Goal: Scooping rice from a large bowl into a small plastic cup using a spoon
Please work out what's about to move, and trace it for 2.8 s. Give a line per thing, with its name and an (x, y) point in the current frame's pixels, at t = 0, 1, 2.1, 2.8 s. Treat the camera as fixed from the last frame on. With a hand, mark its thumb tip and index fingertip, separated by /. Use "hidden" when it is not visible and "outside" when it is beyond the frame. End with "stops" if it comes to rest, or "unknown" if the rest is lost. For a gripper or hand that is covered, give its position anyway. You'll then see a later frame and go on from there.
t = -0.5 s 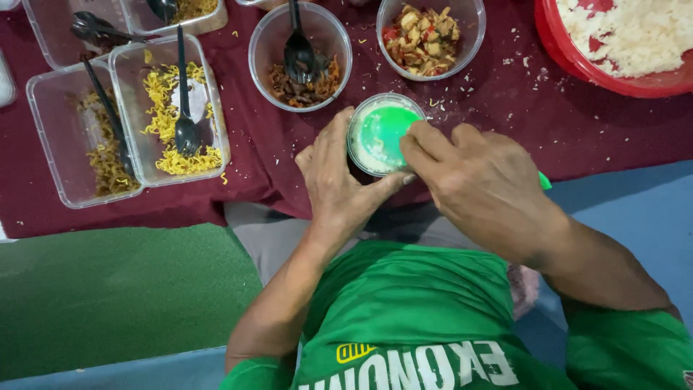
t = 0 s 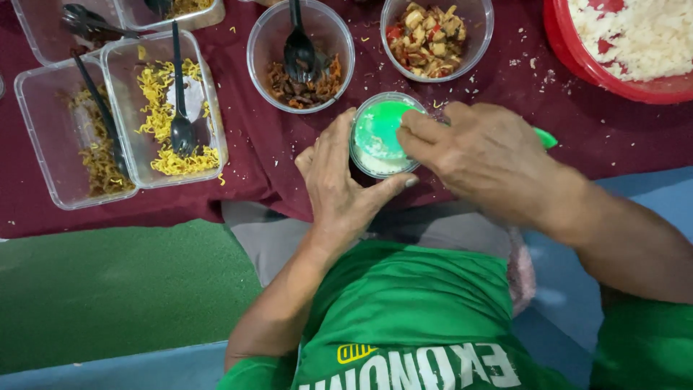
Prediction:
green plastic rice spoon: (394, 126) (433, 112) (402, 125) (392, 126)
left hand: (418, 179)/(352, 113) (416, 192)/(342, 133) (409, 172)/(356, 107) (420, 179)/(357, 109)
right hand: (442, 151)/(412, 136) (424, 141)/(435, 125) (420, 165)/(418, 144) (429, 161)/(420, 153)

